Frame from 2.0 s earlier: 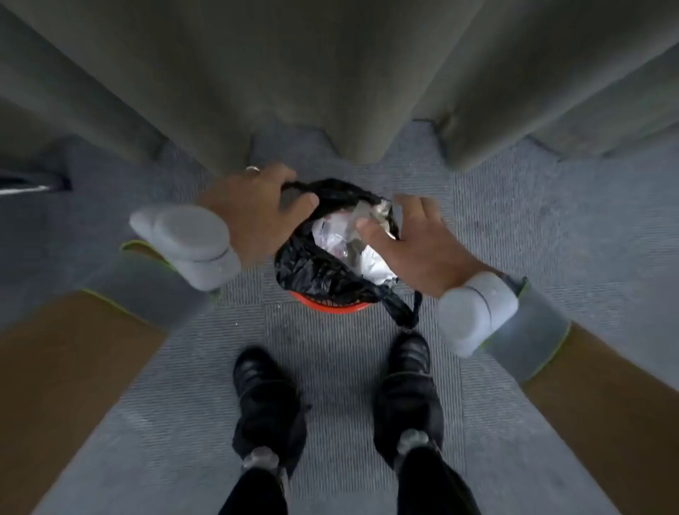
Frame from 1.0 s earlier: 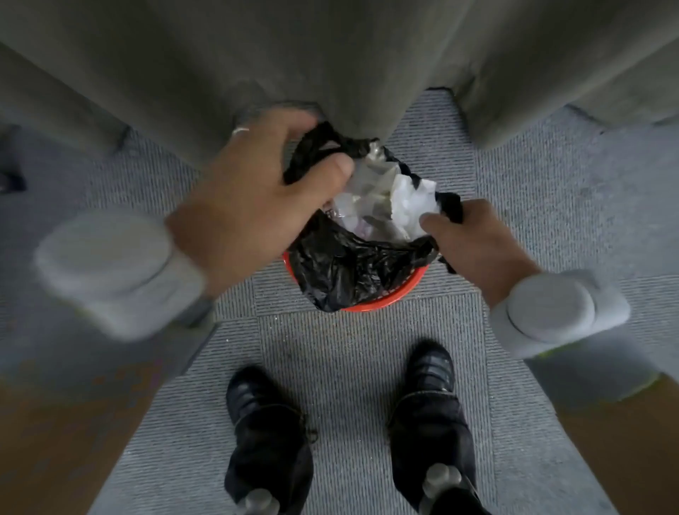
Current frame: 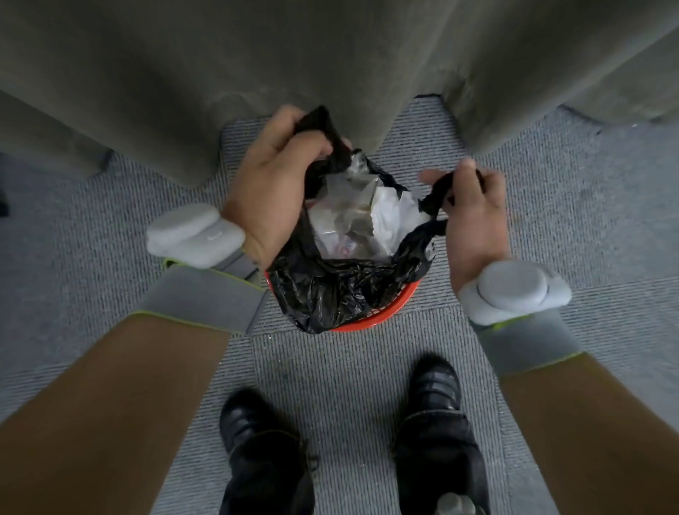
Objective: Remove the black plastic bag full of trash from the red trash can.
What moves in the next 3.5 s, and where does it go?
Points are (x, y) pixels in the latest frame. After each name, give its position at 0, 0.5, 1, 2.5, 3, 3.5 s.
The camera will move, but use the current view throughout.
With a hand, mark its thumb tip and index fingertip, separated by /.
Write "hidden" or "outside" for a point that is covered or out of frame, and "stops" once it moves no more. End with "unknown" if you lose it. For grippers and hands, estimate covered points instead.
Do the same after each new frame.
black plastic bag full of trash: (350, 239) (351, 262) (350, 250) (390, 259) (385, 254) (377, 266)
left hand: (326, 142)/(330, 150) (393, 141)/(393, 164) (409, 144)/(430, 133) (444, 164)/(440, 169) (411, 227)/(403, 184) (416, 220)/(408, 216)
right hand: (462, 161)/(454, 171) (371, 139)/(346, 158) (400, 164)/(381, 187) unknown

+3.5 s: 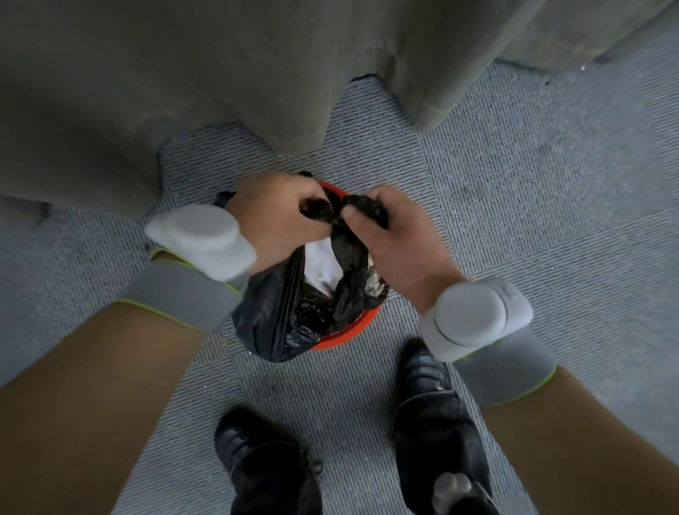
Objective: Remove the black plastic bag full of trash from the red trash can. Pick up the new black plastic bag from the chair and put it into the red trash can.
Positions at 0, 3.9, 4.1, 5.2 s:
black plastic bag full of trash: (308, 276) (257, 317) (425, 229) (497, 312)
left hand: (338, 222)/(334, 217) (202, 333)/(197, 338) (243, 230)/(224, 198) (300, 253)/(303, 239)
right hand: (344, 202)/(357, 216) (281, 222)/(253, 171) (626, 63)/outside (545, 300)/(561, 290)

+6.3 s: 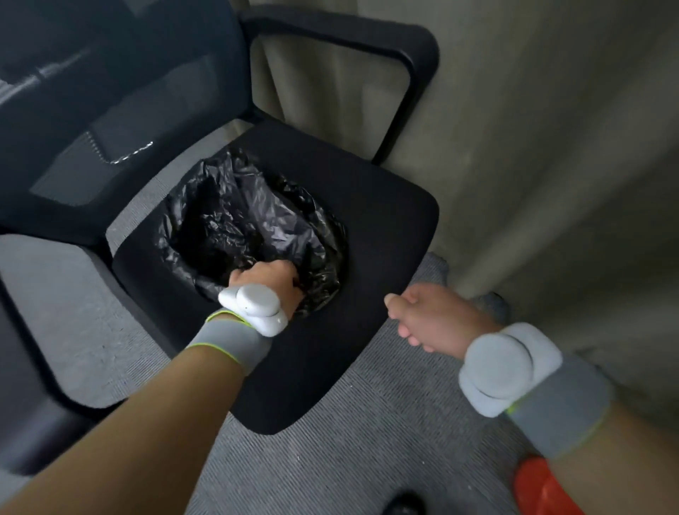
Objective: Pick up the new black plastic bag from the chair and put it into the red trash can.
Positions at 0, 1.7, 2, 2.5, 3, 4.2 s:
new empty black plastic bag: (249, 228) outside outside outside outside outside
right hand: (386, 293)/(401, 324) outside outside outside outside outside

